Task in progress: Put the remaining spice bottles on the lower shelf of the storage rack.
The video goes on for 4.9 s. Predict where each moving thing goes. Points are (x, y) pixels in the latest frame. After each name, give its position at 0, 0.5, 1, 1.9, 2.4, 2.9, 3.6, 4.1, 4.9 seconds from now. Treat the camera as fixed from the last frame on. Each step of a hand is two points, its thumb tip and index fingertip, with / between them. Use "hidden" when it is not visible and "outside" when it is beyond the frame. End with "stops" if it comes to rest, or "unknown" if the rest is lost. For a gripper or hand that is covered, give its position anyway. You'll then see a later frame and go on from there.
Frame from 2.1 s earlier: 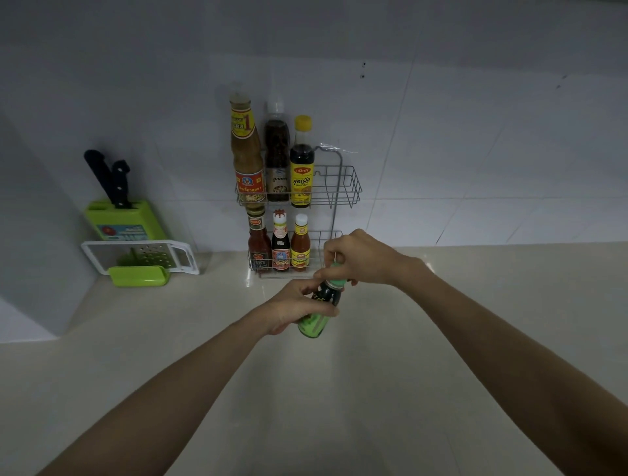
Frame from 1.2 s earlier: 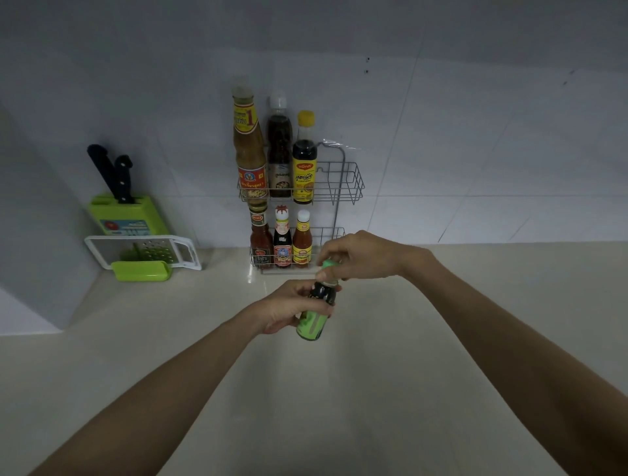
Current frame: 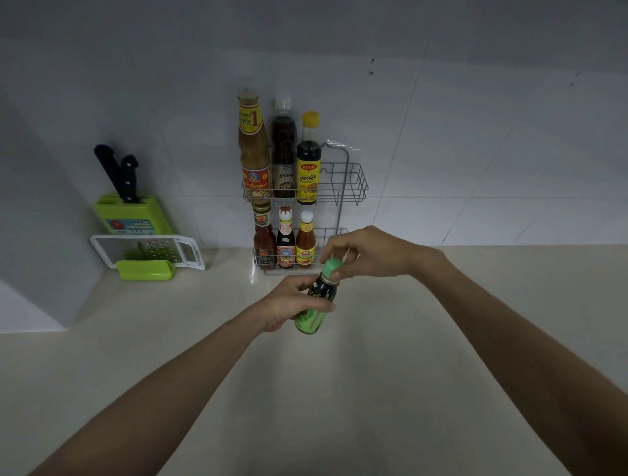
small dark sauce bottle with green cap and green label: (318, 300) (318, 303) (310, 302) (309, 294) (302, 304) (307, 306) (308, 289) (308, 290) (308, 295)
left hand: (334, 308)/(338, 286) (335, 309)/(338, 288) (320, 306)/(348, 297) (329, 298)/(328, 289) (321, 310)/(321, 306) (326, 314)/(328, 307) (330, 297)/(325, 282) (330, 299)/(329, 283) (327, 306)/(326, 294)
right hand: (330, 277)/(324, 261) (324, 280)/(329, 267) (335, 266)/(319, 255) (322, 274)/(322, 261) (318, 278)/(313, 266) (311, 276)/(326, 259) (303, 254)/(324, 260) (308, 255)/(317, 264) (320, 284)/(314, 268)

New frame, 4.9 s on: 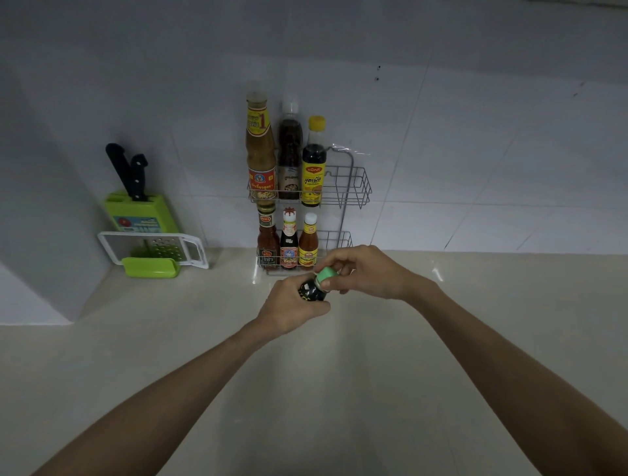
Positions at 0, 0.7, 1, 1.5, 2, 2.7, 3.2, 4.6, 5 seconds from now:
small dark sauce bottle with green cap and green label: (310, 294) (336, 285) (318, 281) (338, 241) (327, 241) (326, 247) stops
left hand: (328, 306)/(328, 294) (342, 322)/(339, 296) (339, 316)/(326, 297) (300, 273)/(279, 243) (288, 256)/(263, 233) (288, 261)/(265, 232) (277, 237)/(250, 211) (275, 229)/(279, 181) (274, 234)/(284, 184)
right hand: (322, 284)/(317, 268) (331, 243)/(343, 257) (315, 277)/(320, 267) (330, 246)/(342, 235) (322, 246)/(330, 236) (320, 255)/(329, 243) (335, 233)/(330, 208) (283, 117)/(286, 107) (285, 116)/(284, 106)

